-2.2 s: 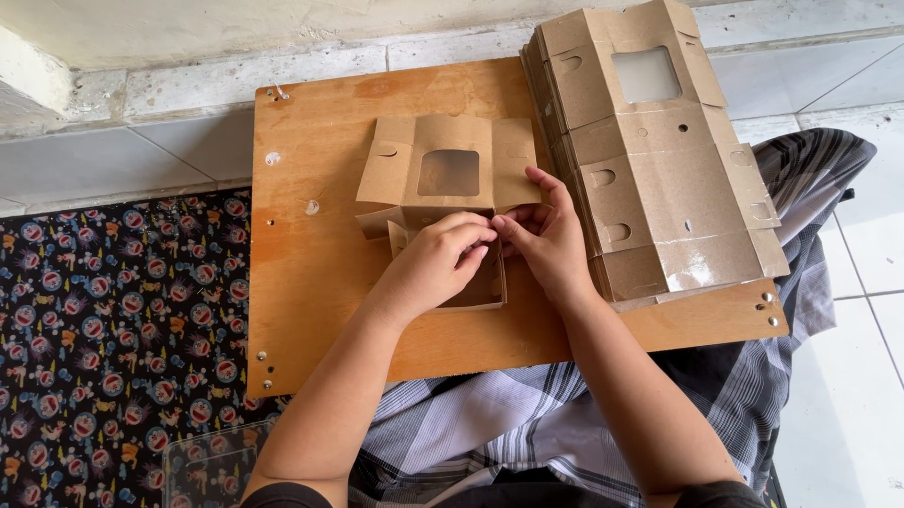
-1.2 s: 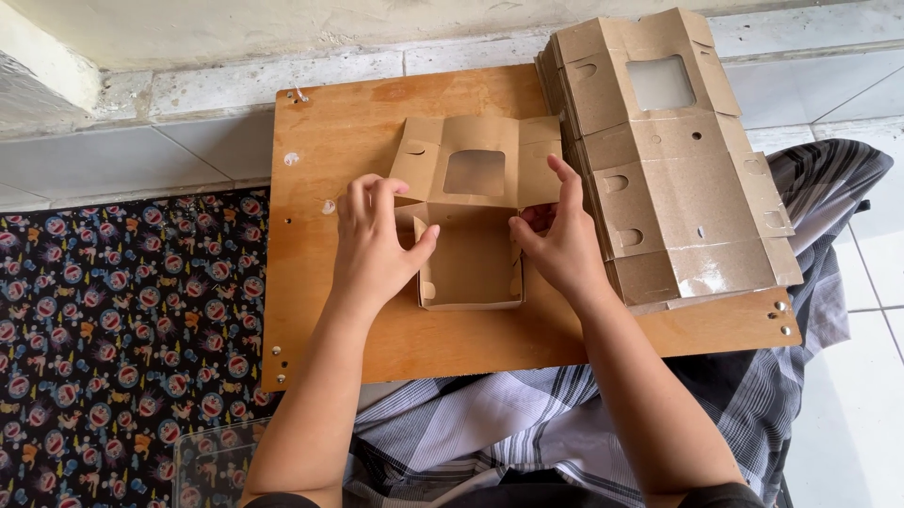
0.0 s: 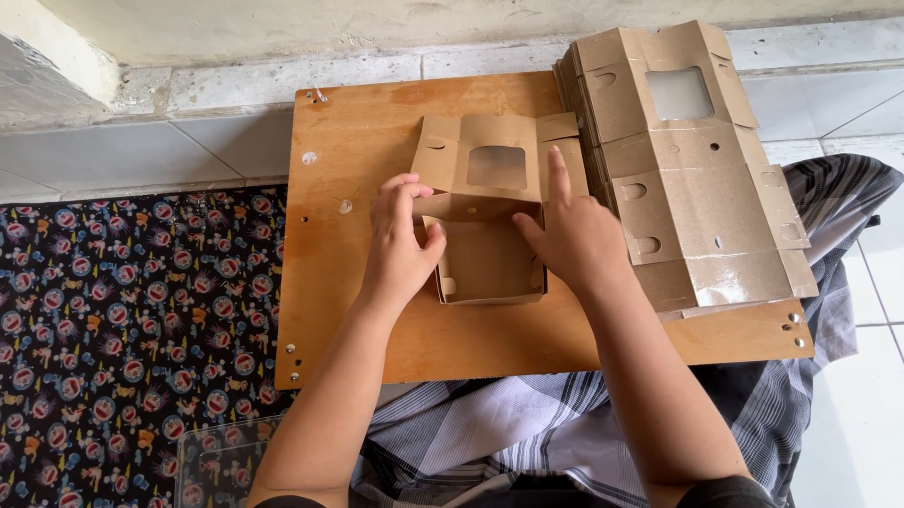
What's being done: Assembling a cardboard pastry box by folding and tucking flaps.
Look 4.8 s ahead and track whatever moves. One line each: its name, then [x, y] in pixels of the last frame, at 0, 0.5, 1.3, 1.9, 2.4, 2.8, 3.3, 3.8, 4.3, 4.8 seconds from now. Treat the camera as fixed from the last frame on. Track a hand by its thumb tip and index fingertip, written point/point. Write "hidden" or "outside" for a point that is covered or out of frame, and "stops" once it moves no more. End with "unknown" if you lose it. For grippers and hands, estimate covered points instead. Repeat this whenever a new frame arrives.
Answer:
left hand: [434, 229]/[429, 198] [431, 228]/[405, 178] [425, 229]/[401, 204] [422, 236]/[423, 211] [417, 238]/[427, 219] [421, 227]/[429, 215] [440, 234]/[436, 215] [438, 233]/[436, 218] [440, 232]/[432, 220] [437, 233]/[428, 221]
right hand: [528, 221]/[556, 154] [444, 210]/[413, 175] [433, 195]/[425, 192] [435, 198]/[428, 193] [441, 199]/[434, 195] [460, 211]/[449, 215] [471, 237]/[459, 218] [481, 240]/[476, 231] [477, 247]/[473, 217] [485, 245]/[472, 219]

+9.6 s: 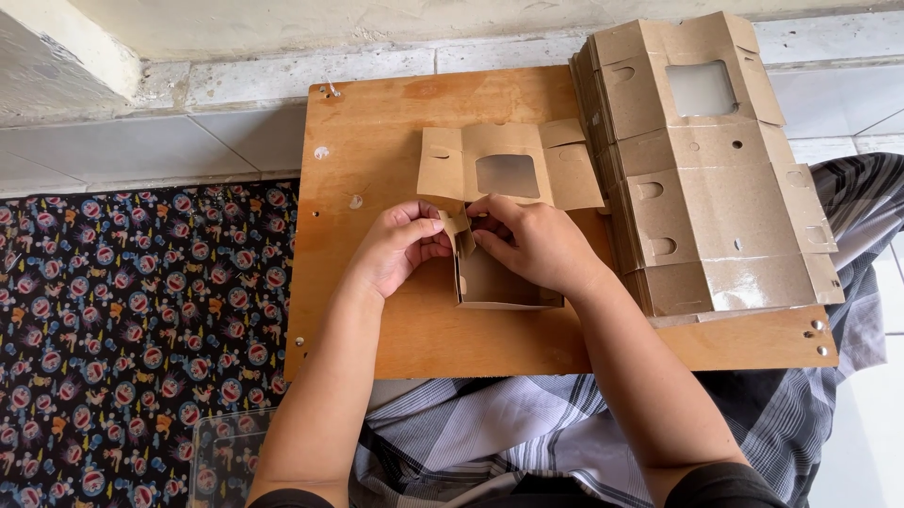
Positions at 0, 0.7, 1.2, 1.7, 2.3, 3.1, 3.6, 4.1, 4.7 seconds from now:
brown cardboard pastry box with window lid: [507, 206] [504, 207] [503, 207] [505, 208] [499, 210] [490, 210] [475, 206] [469, 220] [460, 162]
left hand: [439, 224]/[438, 220] [444, 228]/[442, 224] [445, 226]/[439, 222] [451, 225]/[445, 220] [460, 230]/[453, 227] [453, 240]/[450, 219] [427, 225]/[432, 220] [416, 225]/[420, 209] [481, 238]/[458, 180]
right hand: [483, 239]/[480, 214] [479, 245]/[477, 220] [476, 231]/[478, 220] [469, 238]/[474, 217] [471, 249]/[477, 242] [478, 250]/[474, 245] [555, 158]/[581, 121] [565, 165]/[585, 137] [569, 168]/[592, 145]

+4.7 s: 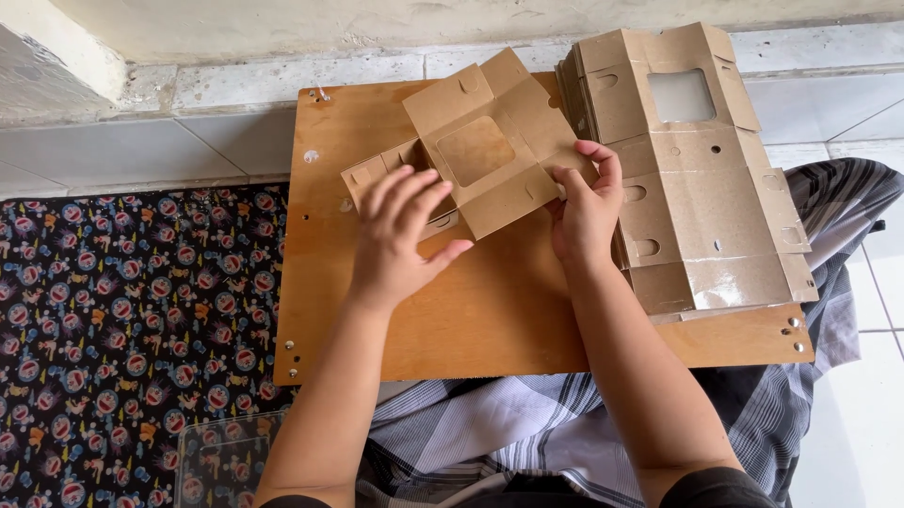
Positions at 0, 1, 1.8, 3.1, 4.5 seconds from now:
brown cardboard pastry box with window lid: [455, 162] [446, 184] [449, 190] [432, 167] [467, 164]
left hand: [476, 238]/[453, 180] [449, 241]/[476, 222] [444, 248]/[466, 238] [448, 221]/[455, 216] [479, 230]/[479, 245]
right hand: [562, 170]/[584, 147] [557, 173]/[563, 145] [537, 209]/[520, 182] [547, 206]/[515, 176] [495, 219]/[502, 228]

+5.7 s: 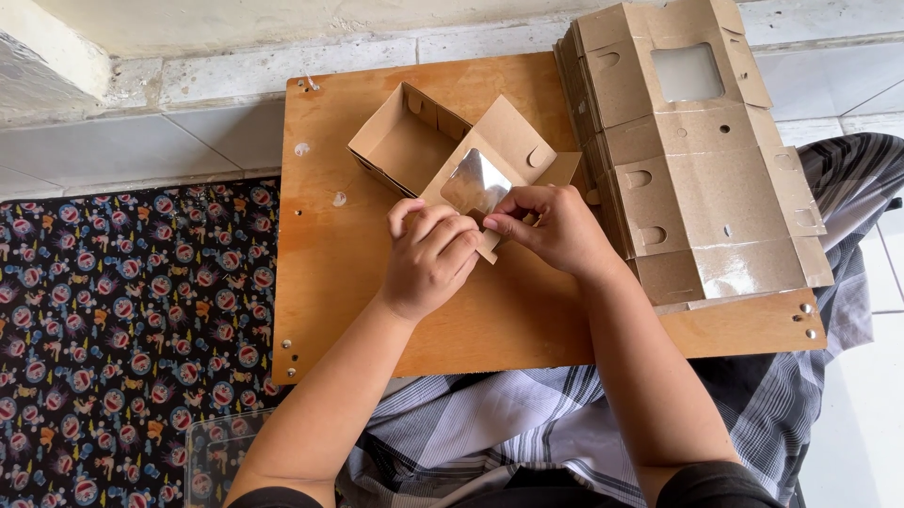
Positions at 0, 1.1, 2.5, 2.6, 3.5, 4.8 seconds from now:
left hand: [478, 227]/[478, 241] [469, 234]/[481, 242] [471, 233]/[481, 220] [476, 233]/[482, 219] [460, 241]/[474, 228] [476, 232]/[474, 227]
right hand: [490, 223]/[497, 224] [498, 221]/[501, 231] [486, 250]/[488, 232] [484, 252]/[487, 236] [482, 265]/[484, 242] [495, 252]/[493, 235]

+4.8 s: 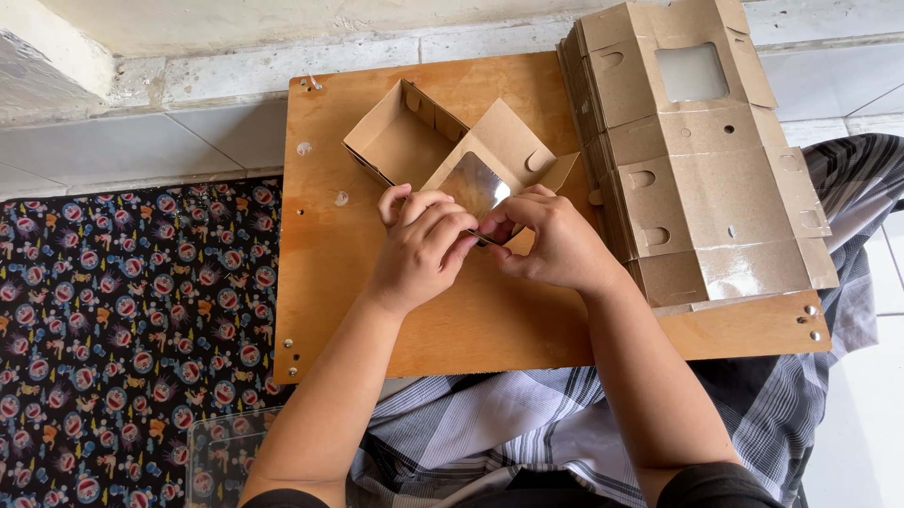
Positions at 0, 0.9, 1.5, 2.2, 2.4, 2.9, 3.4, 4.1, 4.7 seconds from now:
brown cardboard pastry box with window lid: [452, 161] [444, 158] [443, 160] [452, 162] [454, 162] [448, 180] [436, 189] [461, 144] [463, 141]
left hand: [478, 232]/[476, 226] [482, 228]/[477, 228] [471, 220]/[463, 200] [479, 225]/[453, 194] [475, 221]/[447, 189] [406, 204]/[418, 210] [381, 196]/[405, 197] [480, 250]/[469, 207] [460, 215]/[452, 211]
right hand: [497, 251]/[495, 234] [491, 238]/[496, 234] [491, 234]/[500, 234] [483, 240]/[509, 238] [482, 239]/[507, 238] [493, 214]/[494, 214] [528, 210]/[528, 159] [522, 203]/[516, 181] [518, 205]/[519, 171]

